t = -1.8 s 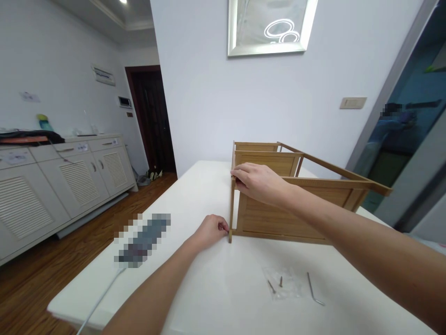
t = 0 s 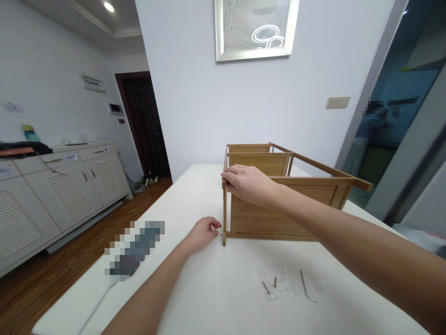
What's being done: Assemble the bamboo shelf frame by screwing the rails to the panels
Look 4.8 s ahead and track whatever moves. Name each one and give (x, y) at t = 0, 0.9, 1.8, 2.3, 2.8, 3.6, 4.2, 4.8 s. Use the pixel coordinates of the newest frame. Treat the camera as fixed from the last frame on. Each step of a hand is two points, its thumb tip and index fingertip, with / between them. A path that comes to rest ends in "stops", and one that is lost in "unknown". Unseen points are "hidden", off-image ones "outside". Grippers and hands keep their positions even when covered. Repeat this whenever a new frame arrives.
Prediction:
left hand: (216, 231)/(220, 229) (216, 228)/(218, 231) (219, 232)/(222, 238) stops
right hand: (228, 183)/(225, 181) (228, 182)/(225, 181) (228, 183)/(225, 183) (228, 183)/(225, 183) (229, 183)/(225, 183) (228, 183)/(225, 183) (228, 184)/(225, 180) (291, 247)/(283, 247)

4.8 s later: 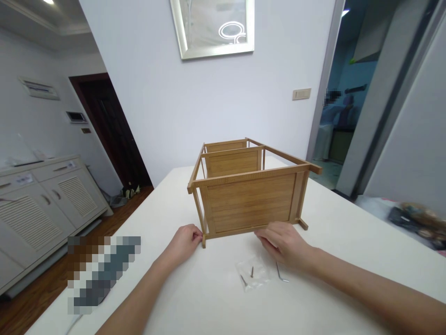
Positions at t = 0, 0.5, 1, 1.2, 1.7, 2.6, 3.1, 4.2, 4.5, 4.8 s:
metal screw: (252, 272) hidden hidden hidden hidden (279, 224) (278, 224) stops
left hand: (198, 236)/(202, 240) (190, 233)/(192, 239) (179, 229)/(181, 231) (175, 227)/(178, 228) (238, 244)/(235, 249) (262, 228)/(269, 222) stops
right hand: (262, 236)/(256, 237) (255, 276)/(251, 279) (266, 249)/(254, 247) (280, 240)/(270, 241) (283, 215)/(276, 212) (284, 222)/(279, 225) (283, 223)/(278, 228) (280, 228)/(277, 225) (279, 225)/(276, 228) (279, 223)/(278, 230)

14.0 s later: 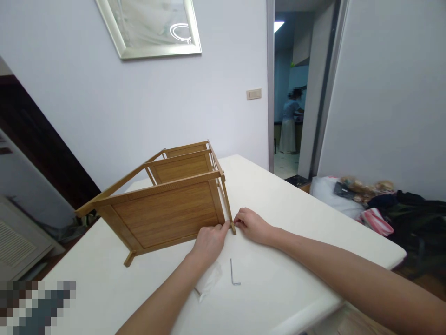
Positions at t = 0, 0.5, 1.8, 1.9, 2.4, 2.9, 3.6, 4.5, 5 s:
bamboo shelf frame: (173, 196) (173, 196) (176, 192) (176, 191) (179, 183) (190, 183) (238, 181) (226, 182) (226, 182)
left hand: (220, 231)/(228, 223) (222, 230)/(228, 224) (231, 233)/(229, 235) (231, 233)/(229, 234) (207, 232)/(214, 234) (182, 249)/(189, 248) (168, 253)/(171, 250) (156, 267)/(163, 262) (161, 264)/(161, 263)
right hand: (238, 222)/(235, 225) (237, 221)/(235, 228) (217, 172)/(213, 173) (219, 172)/(213, 173) (207, 170)/(204, 171) (188, 176)/(191, 177) (186, 188)/(185, 186) (195, 208)/(180, 211) (235, 257)/(230, 264)

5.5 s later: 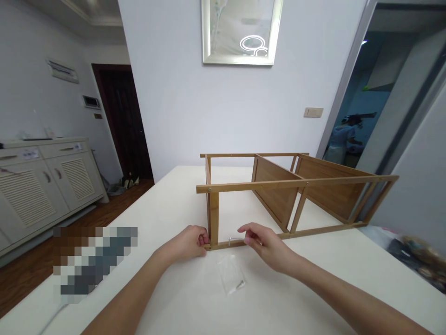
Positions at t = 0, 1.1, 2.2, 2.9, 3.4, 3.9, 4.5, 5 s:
metal hex key: (237, 239) (231, 252) (237, 241) (218, 255) (214, 249) (217, 254) (209, 259) (199, 245)
small clear plastic screw bag: (232, 274) (231, 278) (155, 250) (152, 246) stops
left hand: (203, 252)/(206, 246) (230, 257)/(226, 264) (145, 260)/(157, 258) (198, 247)/(203, 244) (201, 247)/(206, 242) (214, 252)/(215, 260) (209, 264)/(206, 274) (195, 245)/(196, 252)
right hand: (246, 235)/(240, 234) (236, 256)/(231, 252) (247, 239)/(238, 242) (227, 251)/(224, 255) (226, 249)/(222, 254) (228, 249)/(219, 254) (229, 244)/(226, 242) (230, 243)/(227, 242)

